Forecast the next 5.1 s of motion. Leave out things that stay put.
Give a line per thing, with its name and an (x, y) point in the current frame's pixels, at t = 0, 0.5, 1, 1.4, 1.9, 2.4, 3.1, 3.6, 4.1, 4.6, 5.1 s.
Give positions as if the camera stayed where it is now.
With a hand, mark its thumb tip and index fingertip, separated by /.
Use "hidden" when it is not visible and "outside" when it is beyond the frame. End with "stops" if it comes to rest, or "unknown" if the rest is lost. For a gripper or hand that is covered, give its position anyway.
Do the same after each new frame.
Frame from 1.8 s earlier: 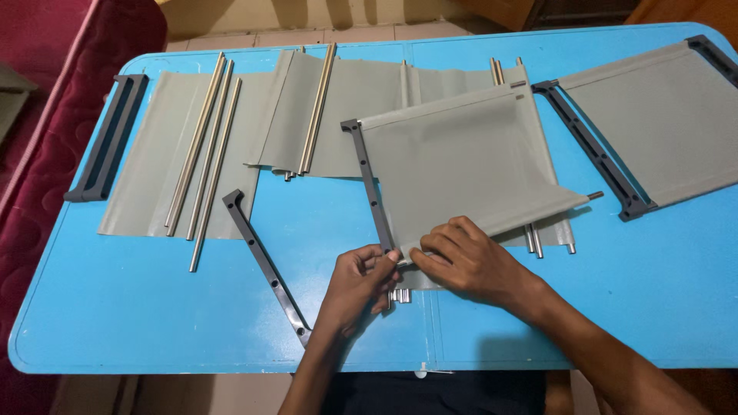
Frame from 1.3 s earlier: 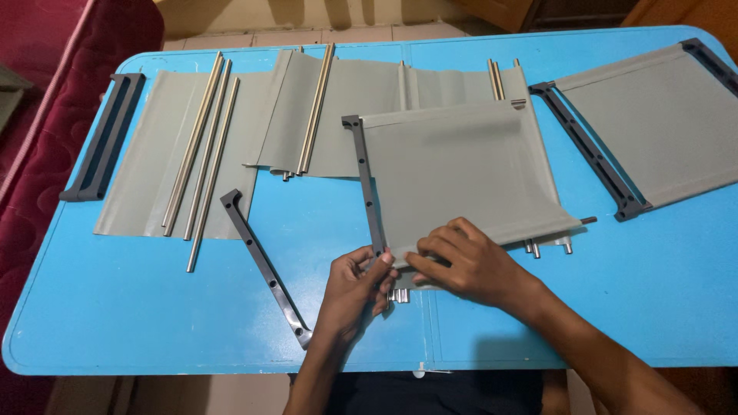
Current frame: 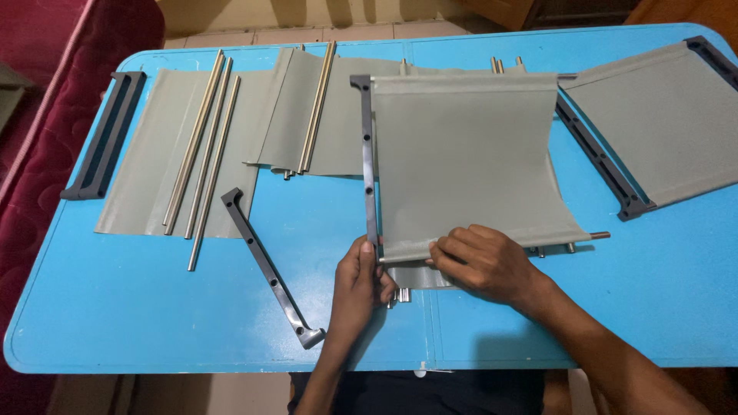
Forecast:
grey fabric shelf panel with metal rods and end bracket: (464, 165) (443, 153) (434, 150) (429, 146) (436, 147) (431, 144) (396, 111) (446, 102) (448, 110) (420, 115) (433, 120)
left hand: (367, 242)/(394, 248) (353, 248)/(375, 243) (343, 249)/(365, 240) (336, 244)/(361, 236) (341, 242)/(369, 240) (334, 239)/(363, 239) (343, 238)/(367, 243) (430, 247)/(438, 243) (273, 219)/(311, 209) (316, 177)/(322, 184) (337, 187)/(342, 185)
right hand: (432, 263)/(437, 255) (471, 221)/(484, 206) (513, 188)/(526, 204) (523, 174)/(529, 192) (528, 171)/(534, 197) (519, 176)/(524, 196) (573, 167)/(534, 153) (448, 231)/(438, 235) (497, 210)/(477, 211) (513, 190)/(497, 204) (544, 160)/(523, 171)

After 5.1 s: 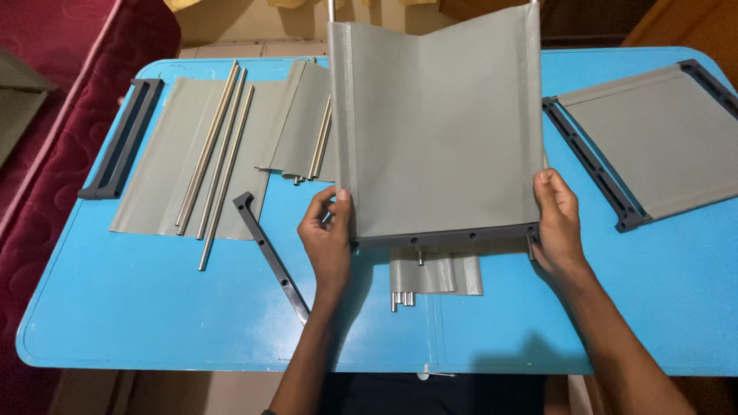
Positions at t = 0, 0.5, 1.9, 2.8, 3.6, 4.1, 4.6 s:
grey fabric shelf panel with metal rods and end bracket: (438, 133) (436, 127) (439, 120) (438, 113) (444, 117) stops
right hand: (544, 174)/(523, 184) (544, 177)/(528, 193) (542, 173)/(533, 159) (546, 175)/(526, 162) (549, 177)/(533, 190) (545, 179)/(530, 197) (547, 176)/(531, 191)

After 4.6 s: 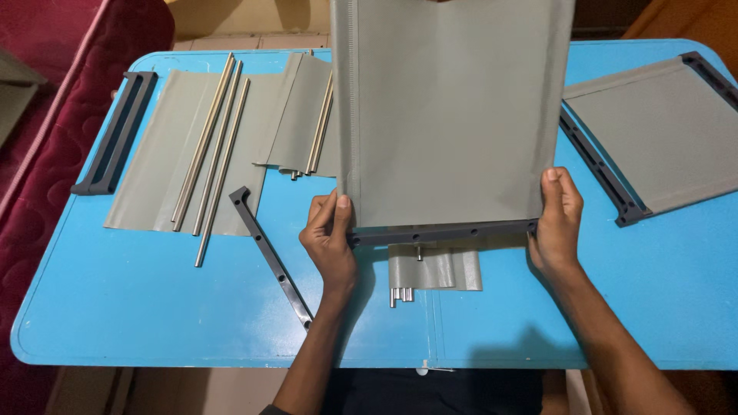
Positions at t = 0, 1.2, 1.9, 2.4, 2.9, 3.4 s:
grey fabric shelf panel with metal rods and end bracket: (450, 115) (435, 178) (444, 248) stops
dark plastic end bracket: (273, 265) (273, 265) (273, 265) (273, 263) (278, 257) (382, 241)
left hand: (345, 197)/(350, 185) (343, 238)/(345, 231) (362, 292)/(350, 302) (298, 264)/(275, 261) (286, 258)/(277, 253) (386, 250)/(381, 240)
right hand: (552, 172)/(535, 188) (527, 182)/(518, 194) (504, 235)/(542, 254) (506, 221)/(535, 246) (479, 232)/(511, 250) (451, 238)/(446, 247)

